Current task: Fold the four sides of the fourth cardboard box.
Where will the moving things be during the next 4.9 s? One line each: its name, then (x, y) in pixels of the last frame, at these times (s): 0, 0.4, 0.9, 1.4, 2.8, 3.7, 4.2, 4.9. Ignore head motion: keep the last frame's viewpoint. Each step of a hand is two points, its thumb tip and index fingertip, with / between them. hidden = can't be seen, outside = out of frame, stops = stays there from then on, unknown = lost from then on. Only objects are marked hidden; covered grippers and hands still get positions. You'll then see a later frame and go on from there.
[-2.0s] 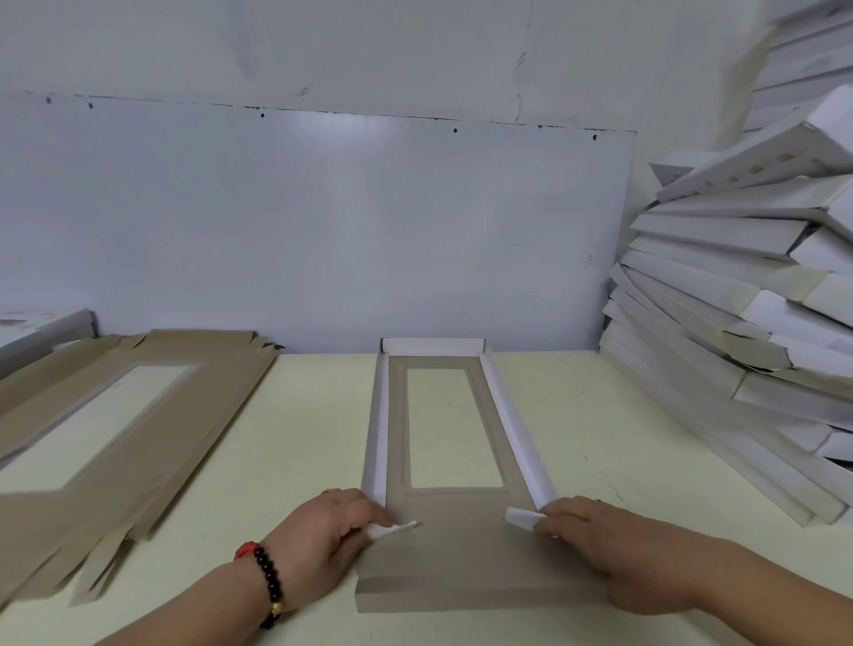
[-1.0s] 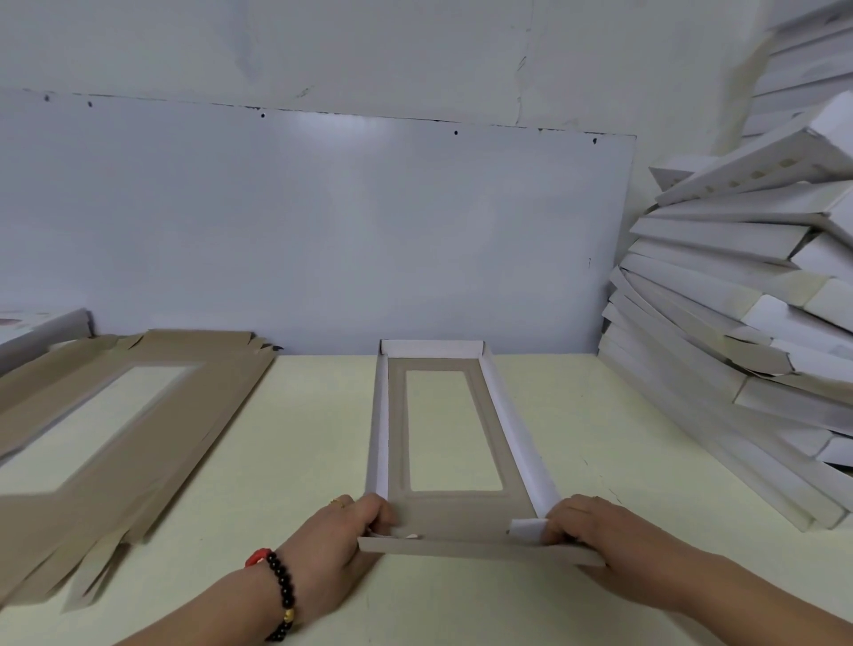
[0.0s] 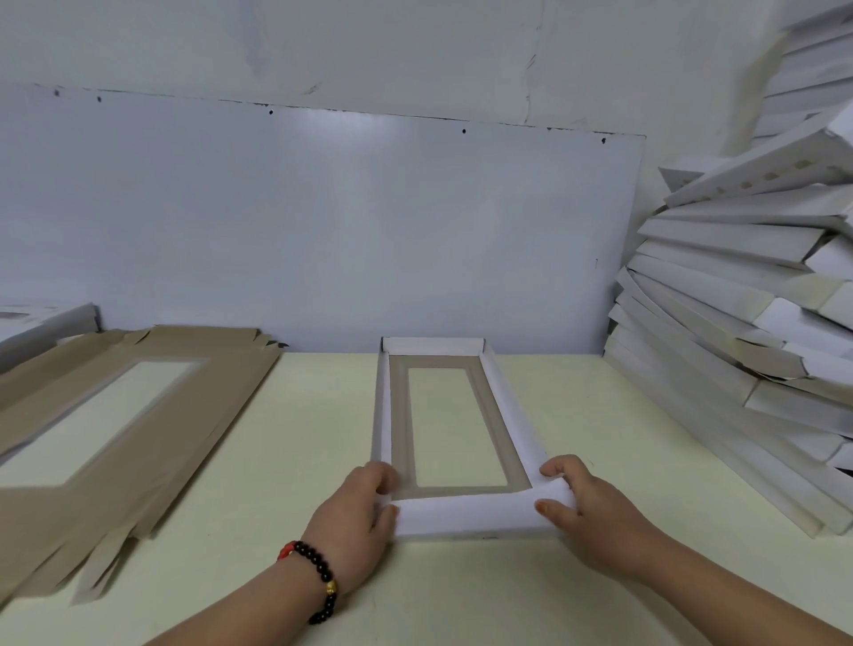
left hand: (390, 496)/(397, 477) (417, 533)/(396, 537) (408, 570)/(419, 554) (442, 522)/(453, 511) (393, 530)/(400, 519) (382, 504)/(390, 508) (379, 503)/(400, 505) (384, 502)/(391, 507)
right hand: (540, 500)/(541, 476) (532, 526)/(556, 529) (521, 576)/(530, 553) (468, 518)/(469, 530) (533, 516)/(533, 511) (531, 520)/(538, 518) (530, 523)/(537, 522) (533, 527)/(544, 529)

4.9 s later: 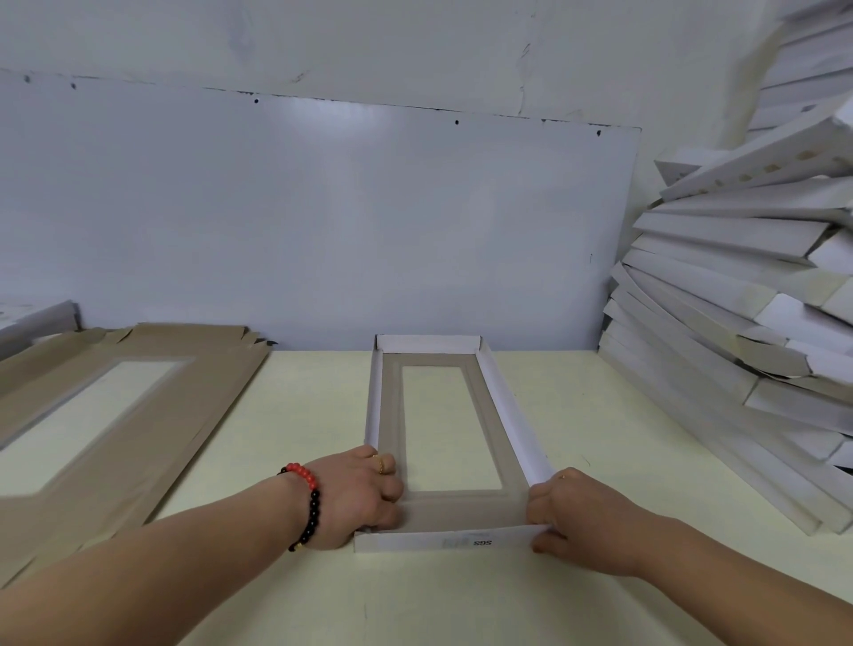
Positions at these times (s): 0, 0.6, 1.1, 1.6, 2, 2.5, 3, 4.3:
white and brown windowed cardboard box: (446, 436) (446, 435) (447, 435) (445, 436) (446, 436) (445, 436) (473, 443) (471, 441)
left hand: (375, 507)/(383, 511) (368, 511)/(383, 519) (375, 510)/(390, 517) (363, 508)/(378, 519) (331, 539)/(353, 539) (388, 533)/(384, 528) (377, 519)/(394, 512) (373, 524)/(397, 509)
right hand: (529, 530)/(541, 531) (535, 531)/(557, 534) (536, 531)/(554, 537) (536, 532)/(554, 537) (536, 532)/(561, 536) (533, 530)/(550, 539) (549, 573)/(510, 558) (548, 551)/(540, 554)

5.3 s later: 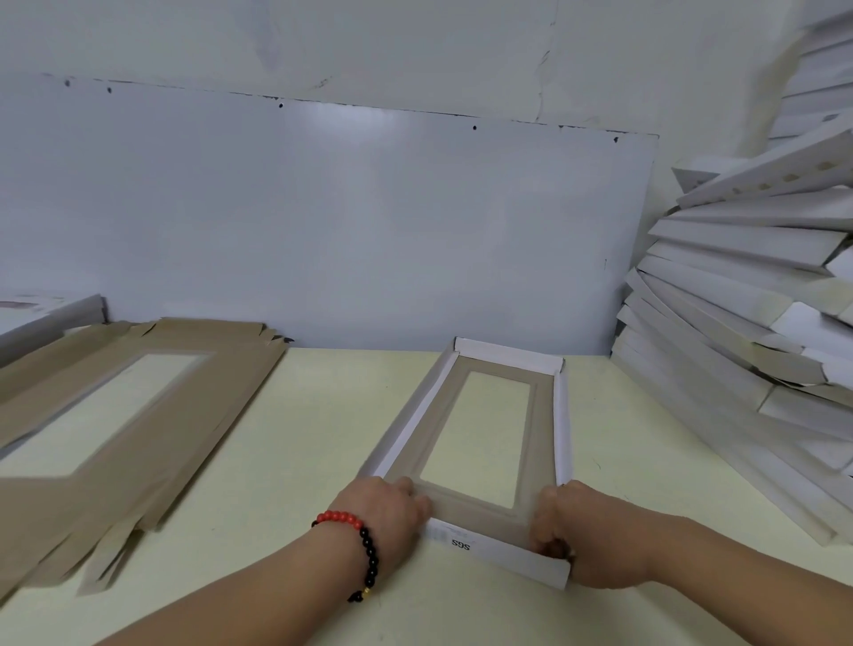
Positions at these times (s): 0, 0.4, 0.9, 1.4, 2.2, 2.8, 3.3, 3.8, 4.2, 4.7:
white and brown windowed cardboard box: (482, 441) (484, 442) (483, 440) (481, 439) (474, 433) (463, 427) (458, 390) (439, 397) (486, 302) hidden
left hand: (386, 514)/(406, 500) (383, 519)/(406, 500) (385, 515)/(407, 498) (386, 514)/(407, 497) (378, 506)/(388, 489) (389, 507)/(366, 445) (325, 471)/(322, 461) (304, 460)/(317, 462) (315, 469)/(320, 465) unknown
right hand: (566, 544)/(553, 561) (560, 548)/(564, 558) (543, 569)/(565, 565) (535, 540)/(519, 544) (521, 615)/(529, 570) (546, 531)/(550, 534) (544, 452)/(563, 450) (531, 455)/(553, 455) (569, 350)/(589, 337) unknown

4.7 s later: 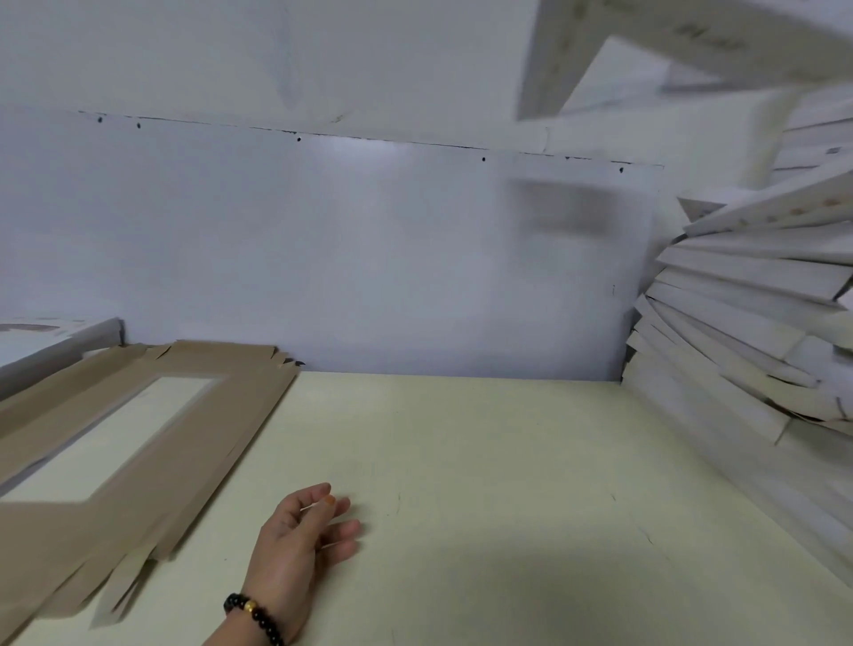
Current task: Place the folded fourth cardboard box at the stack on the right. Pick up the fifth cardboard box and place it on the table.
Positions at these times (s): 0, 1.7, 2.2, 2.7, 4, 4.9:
brown windowed cardboard box blank: (120, 436) (120, 436) (120, 436) (120, 436) (112, 435) (127, 396)

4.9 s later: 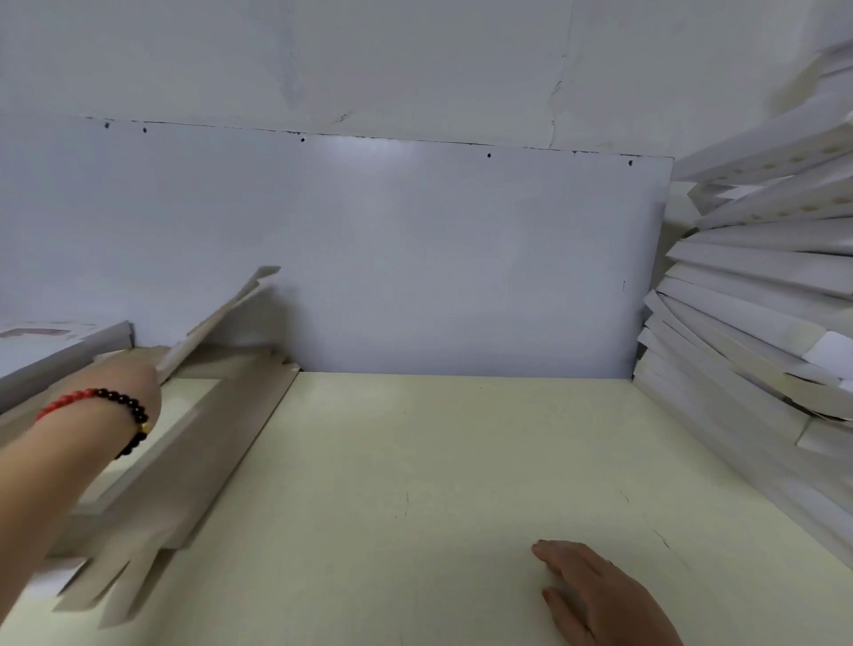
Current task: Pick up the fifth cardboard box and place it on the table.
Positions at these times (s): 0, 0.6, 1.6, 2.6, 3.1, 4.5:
brown windowed cardboard box blank: (133, 400) (227, 409) (472, 478) (478, 503) (479, 504) (485, 527)
left hand: (123, 397)/(137, 385) (219, 408)/(246, 386) (351, 554)/(358, 585) (480, 609)/(456, 523) (364, 539)/(326, 484) (449, 501)/(446, 454)
right hand: (544, 641)/(528, 573) (549, 637)/(528, 570) (564, 561)/(521, 564) (482, 593)/(473, 514) (629, 525)/(645, 490) (417, 468)/(414, 440)

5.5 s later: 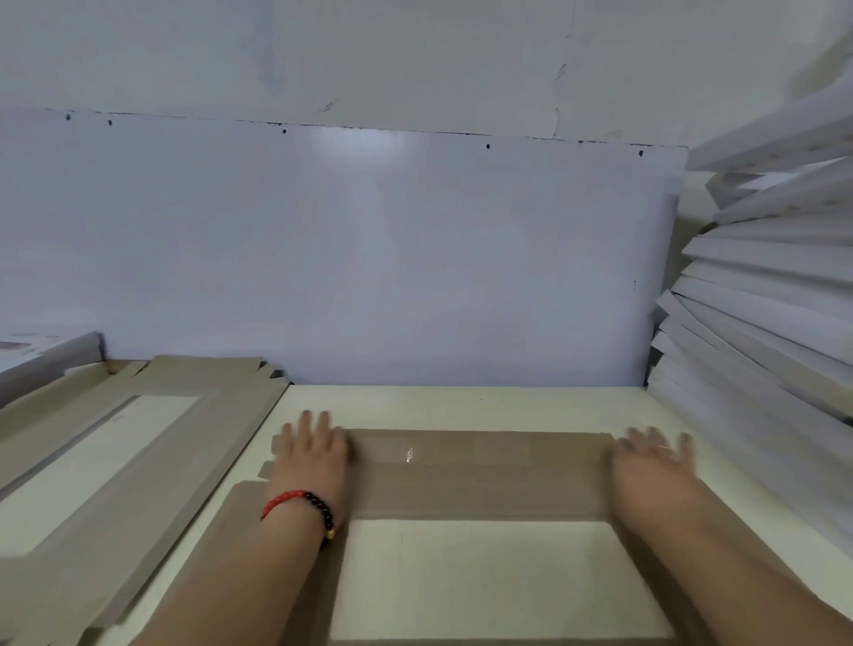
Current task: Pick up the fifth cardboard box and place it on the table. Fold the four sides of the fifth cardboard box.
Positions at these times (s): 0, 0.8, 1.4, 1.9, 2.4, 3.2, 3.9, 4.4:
brown windowed cardboard box blank: (490, 575) (488, 573) (489, 574) (491, 576) (494, 578) (481, 499) stops
left hand: (330, 467)/(338, 421) (379, 482)/(347, 443) (324, 454)/(335, 436) outside outside (344, 604)/(379, 576) (357, 524)/(363, 521) (441, 581)/(462, 515)
right hand: (629, 480)/(614, 456) (569, 474)/(572, 448) (710, 514)/(698, 515) unknown

